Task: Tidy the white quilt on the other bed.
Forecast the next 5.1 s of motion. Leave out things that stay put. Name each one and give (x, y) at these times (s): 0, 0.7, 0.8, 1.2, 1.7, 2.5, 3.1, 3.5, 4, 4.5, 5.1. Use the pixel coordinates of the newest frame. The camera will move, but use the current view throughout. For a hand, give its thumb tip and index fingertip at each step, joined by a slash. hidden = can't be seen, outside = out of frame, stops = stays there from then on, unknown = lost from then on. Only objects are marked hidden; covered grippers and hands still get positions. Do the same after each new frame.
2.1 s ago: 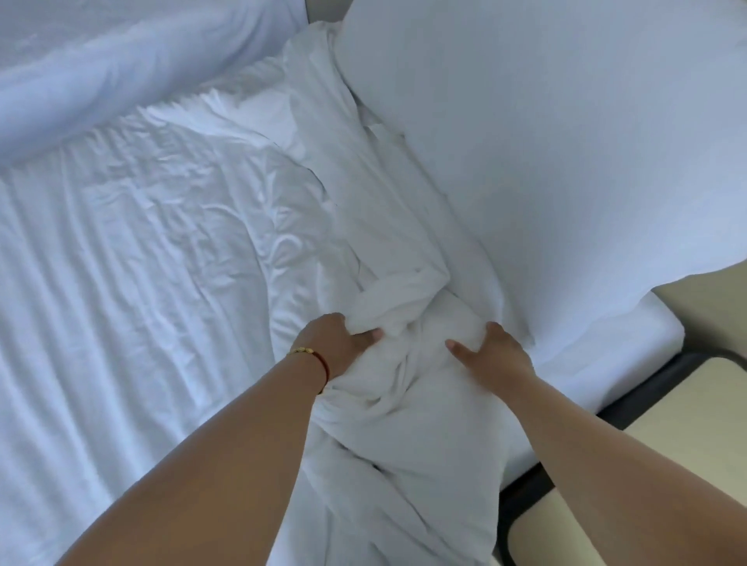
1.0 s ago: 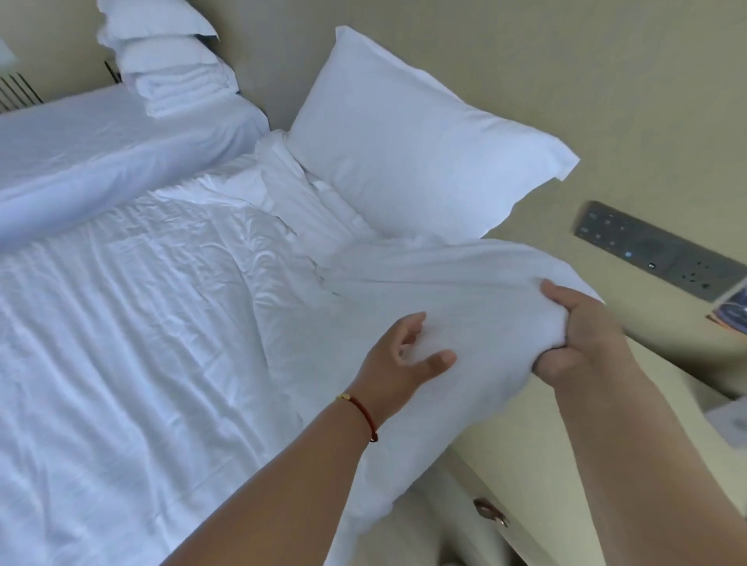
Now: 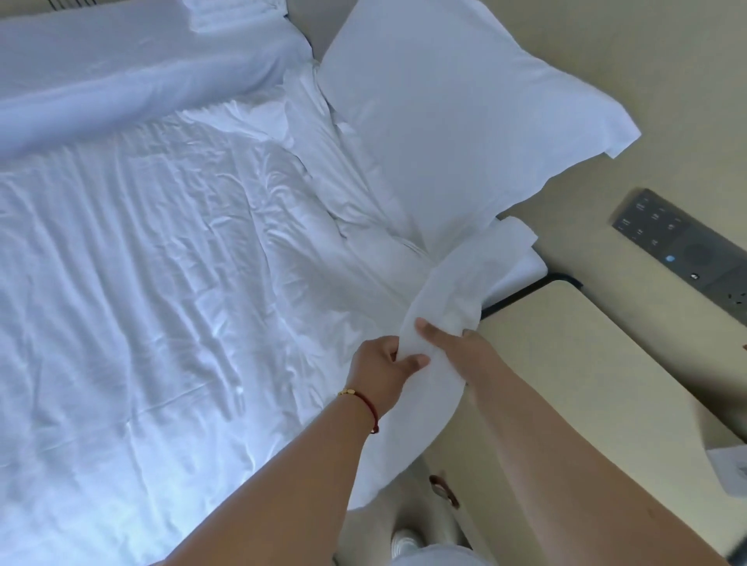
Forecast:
white quilt: (198, 321) (74, 383) (66, 388) (70, 370) (88, 348) (107, 219) (145, 175) (171, 173) (174, 199) (181, 202) (225, 198)
left hand: (424, 355)/(417, 362) (276, 481)/(324, 512) (267, 473)/(326, 487) (219, 442)/(212, 443) (249, 426)/(248, 422) outside/(3, 206) (45, 77)/(53, 95) (187, 196)/(185, 191) (229, 303)/(206, 264) (256, 268)/(242, 245) (260, 266)/(269, 253)
right hand: (416, 318)/(428, 332) (380, 227)/(385, 236) (374, 222)/(374, 233) (383, 211)/(395, 223) (368, 184)/(388, 190) (297, 139)/(315, 148) (255, 63)/(279, 65) (247, 179)/(252, 175) (293, 285)/(282, 239) (286, 233)/(300, 219) (341, 186)/(366, 198)

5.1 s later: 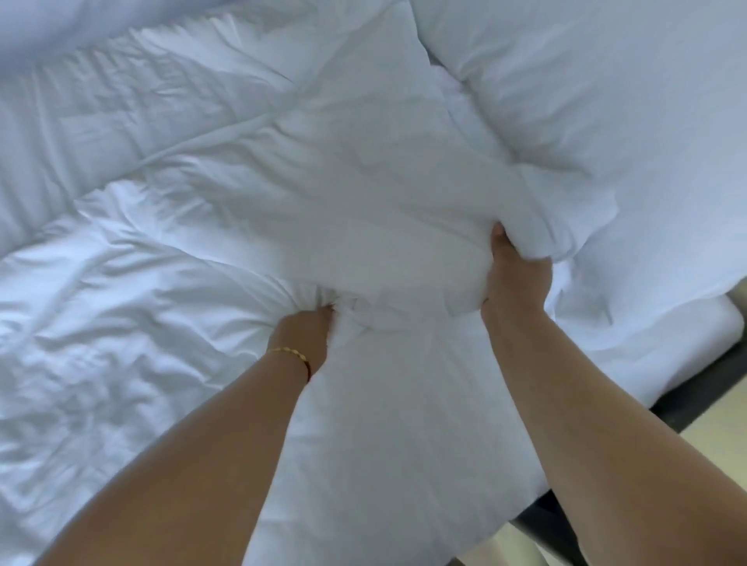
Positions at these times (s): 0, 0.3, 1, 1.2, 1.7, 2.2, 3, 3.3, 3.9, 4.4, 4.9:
white quilt: (257, 222) (258, 221) (250, 167) (280, 114) (317, 101) (384, 155) (499, 93) (432, 121) (489, 23) (387, 136) (141, 285)
left hand: (320, 331)/(328, 302) (338, 401)/(363, 371) (371, 184)/(362, 198) (401, 126)/(376, 130) (408, 98)/(362, 132) (423, 53)/(392, 76) outside outside unknown
right hand: (492, 216)/(510, 225) (564, 174)/(626, 161) (501, 272)/(566, 224) (479, 255)/(511, 263) (547, 202)/(570, 224) (614, 174)/(598, 213) outside (576, 44)/(589, 87) outside outside (472, 36)/outside

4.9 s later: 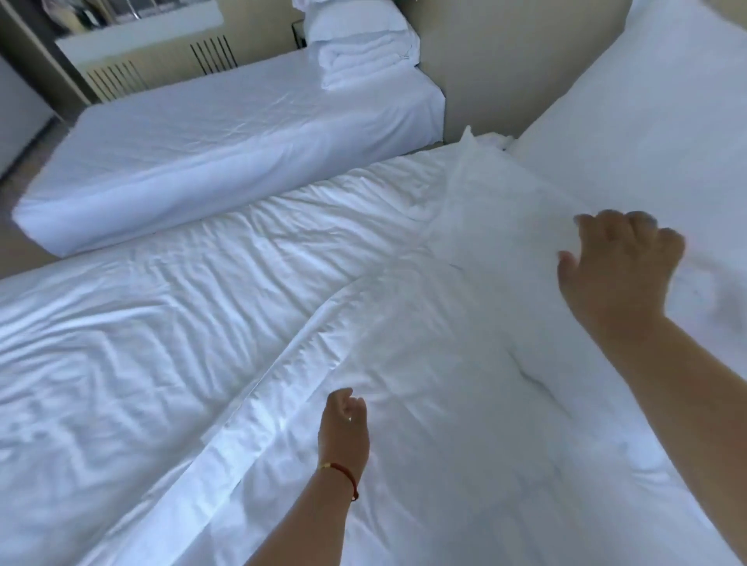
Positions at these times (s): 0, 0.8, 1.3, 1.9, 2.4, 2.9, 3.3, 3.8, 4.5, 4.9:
white quilt: (292, 350) (292, 350) (292, 350) (128, 443) (134, 387) (133, 371) (133, 371) (133, 371) outside outside
left hand: (358, 400)/(354, 389) outside outside outside outside outside outside outside outside outside
right hand: (571, 255)/(591, 228) outside outside outside outside outside outside outside outside outside

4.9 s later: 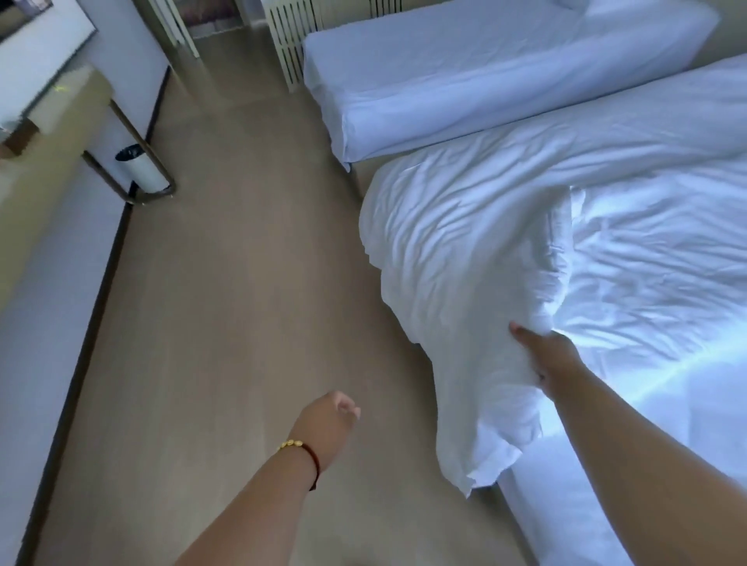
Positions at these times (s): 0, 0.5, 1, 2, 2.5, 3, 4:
white quilt: (572, 251) (522, 170) (515, 173) (499, 254) (487, 272) (472, 276) (488, 226)
left hand: (354, 407)/(357, 412) (318, 253)/(323, 257) (370, 210)/(367, 218) (442, 368)/(450, 373) (395, 395)/(394, 393) (382, 388)/(381, 389) (428, 245)/(424, 226)
right hand: (501, 323)/(512, 341) (396, 193)/(399, 195) (415, 262)/(407, 265) (500, 387)/(473, 403) (415, 471)/(395, 450) (438, 407)/(422, 400) (483, 363)/(494, 405)

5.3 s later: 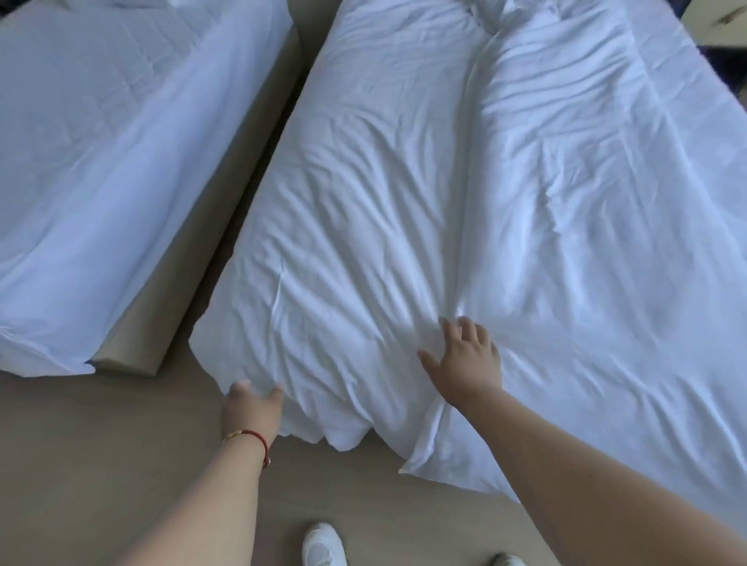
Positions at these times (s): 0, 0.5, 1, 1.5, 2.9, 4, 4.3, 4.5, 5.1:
white quilt: (479, 222) (384, 236) (342, 233) (304, 172) (638, 247) (628, 200) (628, 200) (628, 200) (557, 32)
left hand: (279, 381)/(249, 382) (217, 311)/(194, 316) (202, 310)/(207, 336) (157, 280)/(180, 259) (524, 344)/(504, 310) (563, 277)/(553, 300) (539, 175)/(533, 198) (505, 120)/(506, 141) (481, 74)/(471, 108)
right hand: (421, 344)/(445, 311) (307, 330)/(338, 296) (291, 316)/(319, 282) (270, 228)/(290, 261) (726, 358)/outside (688, 266)/(689, 284) (624, 189)/(611, 226) (584, 133)/(567, 172) (591, 63)/(598, 60)

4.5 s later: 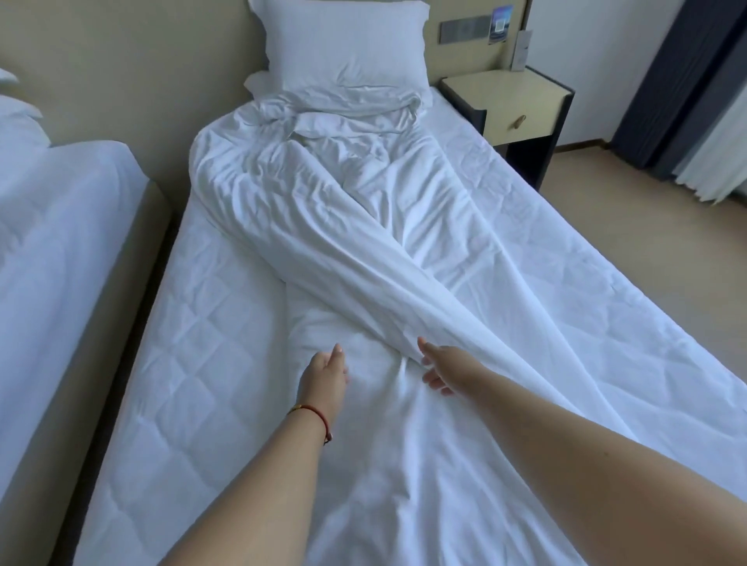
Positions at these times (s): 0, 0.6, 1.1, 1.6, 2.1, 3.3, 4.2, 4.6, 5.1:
white quilt: (379, 298) (363, 246) (407, 241) (424, 224) (421, 257) (496, 488) outside outside outside
left hand: (337, 345)/(346, 365) (317, 258)/(321, 282) (358, 213)/(356, 213) (445, 247)/(436, 234) (443, 302)/(428, 284) outside outside outside outside
right hand: (420, 337)/(421, 370) (409, 242)/(417, 231) (444, 262)/(440, 254) (466, 284)/(468, 271) (448, 309)/(445, 292) outside outside outside outside

